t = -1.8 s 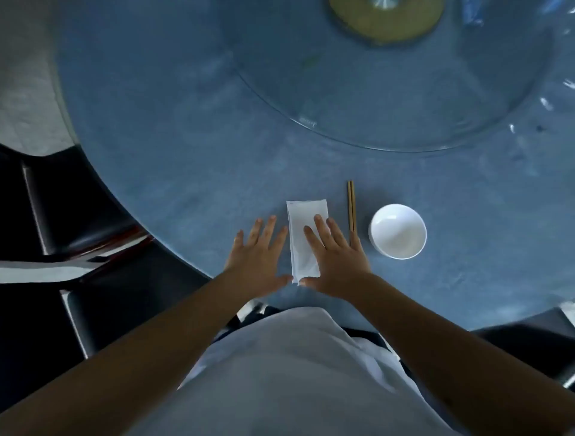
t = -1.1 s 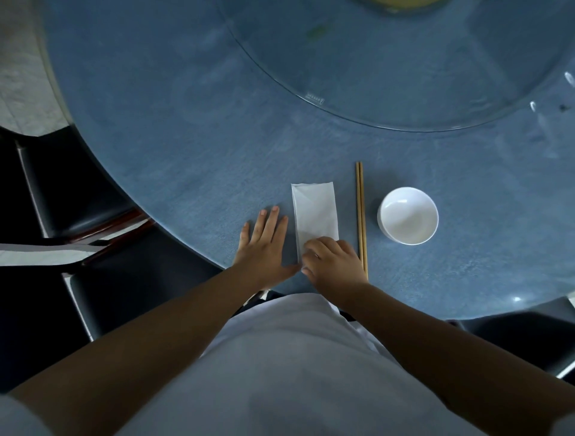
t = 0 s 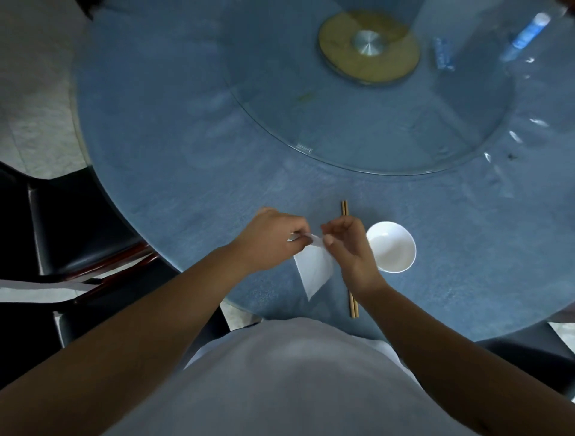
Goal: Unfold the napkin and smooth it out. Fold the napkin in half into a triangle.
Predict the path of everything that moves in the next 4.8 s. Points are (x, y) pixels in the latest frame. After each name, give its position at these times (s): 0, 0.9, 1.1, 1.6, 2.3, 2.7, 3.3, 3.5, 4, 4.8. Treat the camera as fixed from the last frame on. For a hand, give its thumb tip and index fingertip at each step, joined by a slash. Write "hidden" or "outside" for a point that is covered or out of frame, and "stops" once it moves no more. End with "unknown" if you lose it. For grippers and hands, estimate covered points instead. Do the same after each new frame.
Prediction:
white paper napkin: (313, 263) (271, 252) (274, 244) (275, 239) stops
left hand: (305, 236)/(303, 238) (258, 208)/(255, 216) (263, 205)/(256, 214) (260, 200)/(258, 194) (269, 252)/(258, 221) (266, 261)/(248, 217) (282, 285)/(288, 252) (282, 294)/(289, 259) (255, 260)/(237, 230) (263, 261)/(245, 228)
right hand: (322, 240)/(328, 226) (314, 247)/(319, 259) (317, 242)/(319, 255) (318, 231)/(323, 233) (282, 256)/(291, 224) (292, 241)/(303, 212) (278, 229)/(265, 210) (278, 213)/(270, 193) (290, 248)/(292, 219) (297, 271)/(293, 249)

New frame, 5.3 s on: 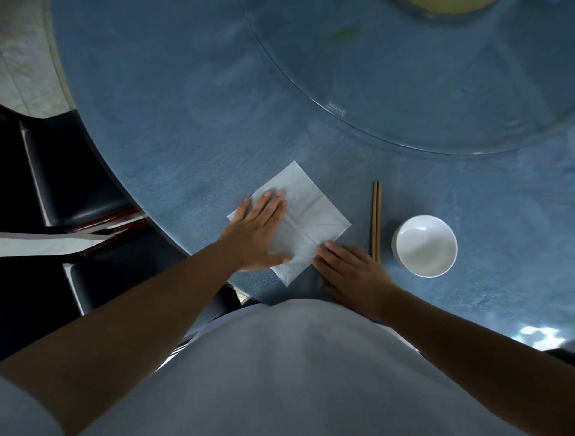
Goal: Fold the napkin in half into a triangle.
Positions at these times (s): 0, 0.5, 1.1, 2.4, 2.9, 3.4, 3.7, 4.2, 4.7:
white paper napkin: (290, 223) (290, 223) (290, 221) (284, 233) stops
left hand: (291, 254)/(281, 199) (283, 196)/(271, 164) (284, 183)/(278, 183) (243, 229)/(246, 224) (262, 244)/(255, 210) (275, 248)/(250, 208) (279, 252)/(241, 204) (291, 262)/(262, 211) (292, 268)/(263, 210)
right hand: (324, 284)/(317, 258) (321, 220)/(326, 198) (310, 195)/(315, 185) (323, 237)/(317, 229) (315, 244)/(315, 215) (300, 250)/(313, 213) (314, 242)/(336, 207) (308, 245)/(311, 214) (311, 236)/(322, 203)

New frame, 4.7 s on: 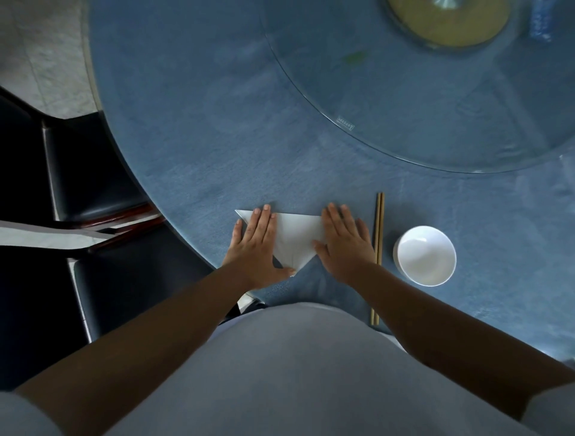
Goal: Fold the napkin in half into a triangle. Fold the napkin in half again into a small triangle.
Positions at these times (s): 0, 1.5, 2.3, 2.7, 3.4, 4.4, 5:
white paper napkin: (295, 236) (268, 230) (289, 228) (293, 227) (289, 228) (286, 218) (286, 210)
left hand: (296, 270)/(271, 213) (240, 203)/(240, 198) (290, 172)/(290, 164) (286, 259)/(291, 231) (286, 276)/(283, 234) (268, 262)/(260, 235) (255, 245)/(251, 235)
right hand: (316, 241)/(327, 210) (308, 235)/(313, 234) (315, 265)/(315, 267) (323, 260)/(312, 252) (316, 252)/(317, 257) (300, 231)/(302, 234) (299, 194)/(304, 200)

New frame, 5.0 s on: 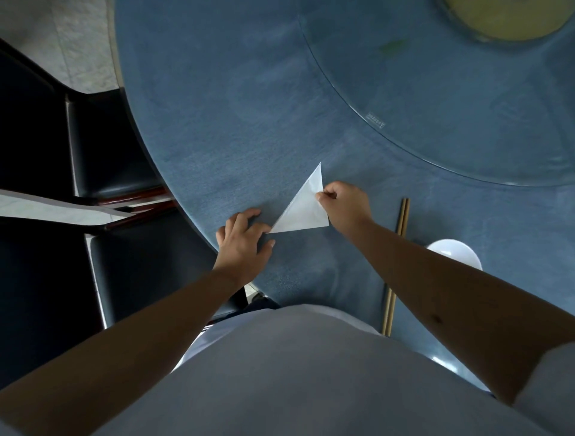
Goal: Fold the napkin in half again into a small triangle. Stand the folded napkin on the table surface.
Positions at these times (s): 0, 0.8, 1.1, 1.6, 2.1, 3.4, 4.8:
left hand: (269, 242)/(266, 231) (272, 230)/(264, 220) (290, 270)/(285, 229) (290, 273)/(282, 229) (296, 264)/(288, 221) (272, 233)/(267, 229) (306, 233)/(305, 210)
right hand: (319, 193)/(324, 200) (323, 195)/(334, 193) (301, 242)/(305, 206) (317, 218)/(330, 186) (316, 210)/(318, 178) (299, 239)/(301, 223) (297, 226)/(291, 223)

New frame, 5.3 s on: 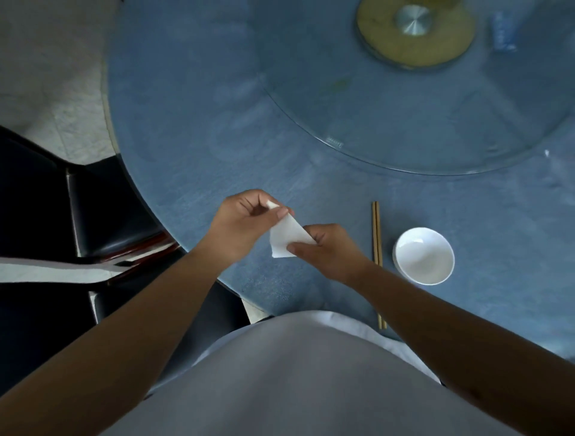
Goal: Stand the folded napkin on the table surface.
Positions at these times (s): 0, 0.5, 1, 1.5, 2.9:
white paper napkin: (287, 235) (330, 226) (355, 248) (346, 254) (346, 249)
left hand: (283, 213)/(281, 215) (322, 179)/(318, 187) (346, 209)/(344, 213) (342, 212)/(339, 220) (328, 241)/(334, 226)
right hand: (290, 244)/(301, 254) (318, 247)/(317, 237) (345, 271)/(344, 273) (338, 276)/(338, 282) (334, 293)/(330, 291)

